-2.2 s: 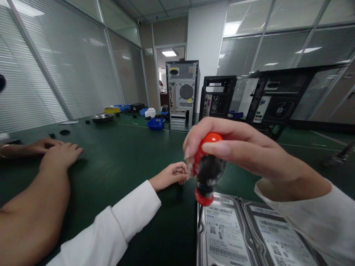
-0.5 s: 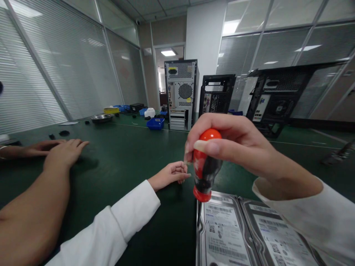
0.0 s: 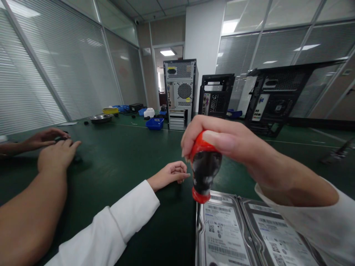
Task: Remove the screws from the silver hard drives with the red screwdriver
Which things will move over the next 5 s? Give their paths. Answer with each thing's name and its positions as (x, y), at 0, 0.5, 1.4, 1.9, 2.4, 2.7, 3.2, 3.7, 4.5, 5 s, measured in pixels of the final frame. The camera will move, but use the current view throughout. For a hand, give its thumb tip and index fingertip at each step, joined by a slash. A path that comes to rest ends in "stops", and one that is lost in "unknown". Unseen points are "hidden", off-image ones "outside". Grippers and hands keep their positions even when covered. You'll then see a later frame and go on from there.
red and black screwdriver: (204, 172) (205, 170) (204, 170) (203, 170) (202, 168) (202, 168) stops
right hand: (193, 141)/(192, 164) (190, 161)/(199, 148) (187, 166)/(196, 140) (187, 162)/(196, 139) (187, 158)/(195, 142) (187, 158)/(194, 141) (188, 160)/(195, 142) (193, 158)/(195, 135) (193, 160)/(194, 138) (189, 157)/(195, 140)

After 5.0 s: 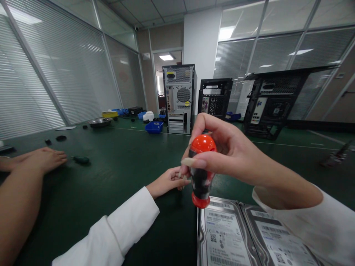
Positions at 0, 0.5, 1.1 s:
red and black screwdriver: (202, 177) (205, 174) (211, 175)
right hand: (190, 168)/(196, 148) (196, 141)/(196, 159) (206, 136)/(197, 155)

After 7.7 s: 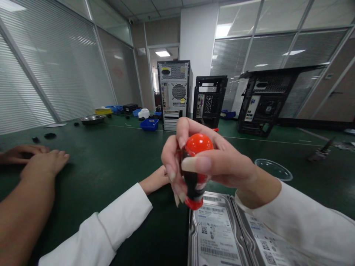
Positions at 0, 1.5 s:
red and black screwdriver: (196, 177) (198, 169)

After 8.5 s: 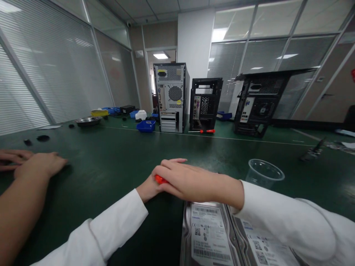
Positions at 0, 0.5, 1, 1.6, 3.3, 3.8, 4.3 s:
red and black screwdriver: (163, 179) (163, 170) (164, 169) (162, 168) (161, 167) stops
left hand: (181, 184)/(182, 166) (179, 171)/(181, 163) (179, 168)/(180, 161) (178, 167)/(179, 161) (177, 165)/(179, 162) stops
right hand: (156, 187)/(155, 183) (200, 190)/(195, 186) unknown

